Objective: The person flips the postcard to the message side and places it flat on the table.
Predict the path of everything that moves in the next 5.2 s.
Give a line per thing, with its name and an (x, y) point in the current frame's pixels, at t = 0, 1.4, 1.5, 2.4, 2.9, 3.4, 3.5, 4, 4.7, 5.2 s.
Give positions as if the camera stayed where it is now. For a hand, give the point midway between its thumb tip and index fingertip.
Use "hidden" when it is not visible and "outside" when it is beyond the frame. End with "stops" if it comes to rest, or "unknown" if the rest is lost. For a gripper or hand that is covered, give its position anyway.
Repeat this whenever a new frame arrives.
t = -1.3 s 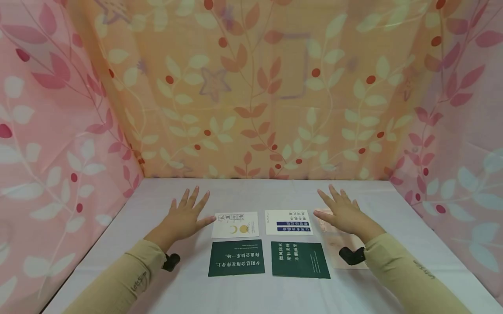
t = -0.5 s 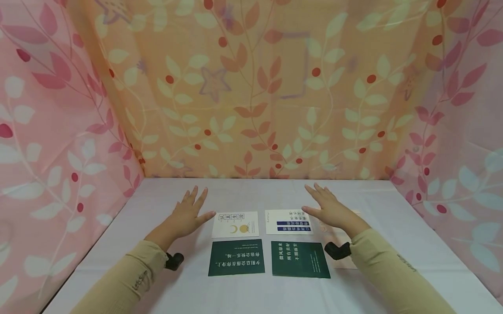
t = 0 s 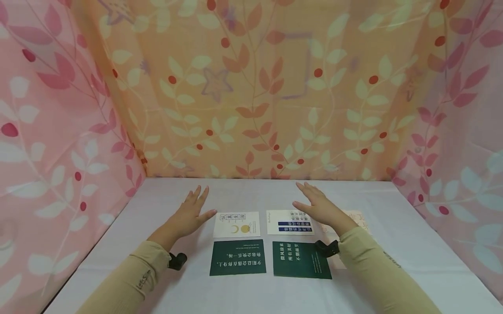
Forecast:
right hand: (295, 194) (270, 196) (268, 196) (257, 207) (256, 214) (253, 219) stops

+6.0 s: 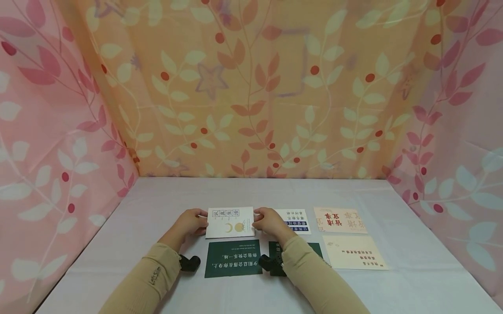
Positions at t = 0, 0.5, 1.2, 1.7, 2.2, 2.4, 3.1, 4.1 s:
white postcard with sun and moon: (230, 222) (232, 219) (233, 214) (234, 212) (235, 210) (235, 210) (234, 210) (236, 215)
left hand: (207, 221) (208, 220) (209, 219) (209, 215) (209, 210) (209, 209) (209, 209) (212, 214)

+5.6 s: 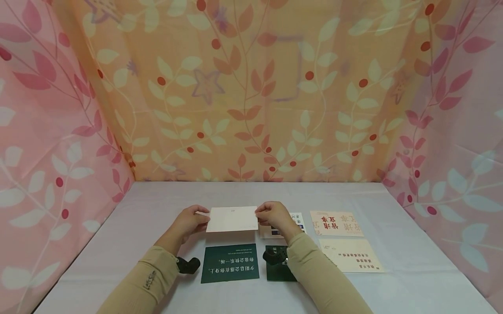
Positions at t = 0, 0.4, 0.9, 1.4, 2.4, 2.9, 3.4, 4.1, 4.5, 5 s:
left hand: (208, 216) (207, 217) (208, 220) (207, 221) (206, 223) (206, 223) (205, 223) (207, 221) (213, 214) (229, 212)
right hand: (254, 215) (254, 215) (255, 219) (254, 220) (252, 223) (252, 224) (253, 224) (254, 221) (262, 215) (275, 213)

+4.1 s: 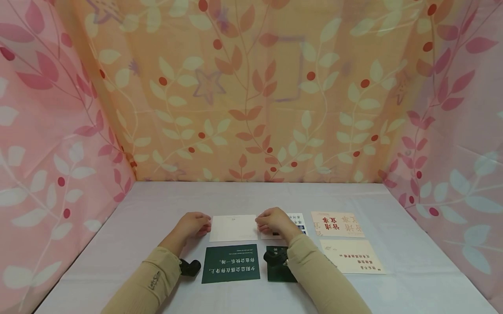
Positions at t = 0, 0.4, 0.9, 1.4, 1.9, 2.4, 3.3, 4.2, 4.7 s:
left hand: (207, 221) (214, 215) (230, 213) (244, 214) (255, 218) (258, 219) (258, 217) (265, 218) (263, 217)
right hand: (255, 222) (263, 215) (276, 213) (290, 213) (299, 218) (303, 221) stops

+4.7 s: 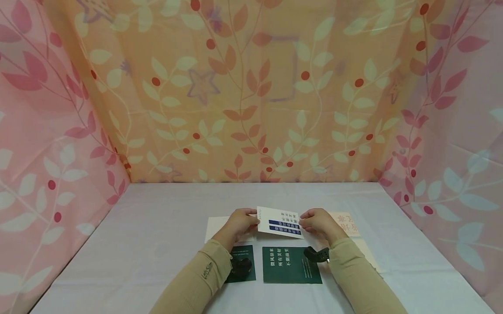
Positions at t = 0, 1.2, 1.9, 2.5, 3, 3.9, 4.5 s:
white postcard with blue stripes: (279, 222) (278, 216) (277, 215) stops
left hand: (259, 218) (256, 215) (254, 215) (253, 216) (254, 215) (252, 211) (252, 211)

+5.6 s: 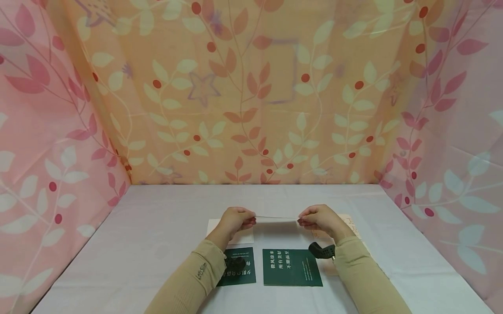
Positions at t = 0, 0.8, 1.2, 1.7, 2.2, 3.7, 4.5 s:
white postcard with blue stripes: (277, 218) (279, 220) (280, 221) (279, 221) (278, 224) (280, 229) (280, 230)
right hand: (300, 218) (300, 219) (300, 220) (301, 221) (300, 224) (301, 230) (307, 223)

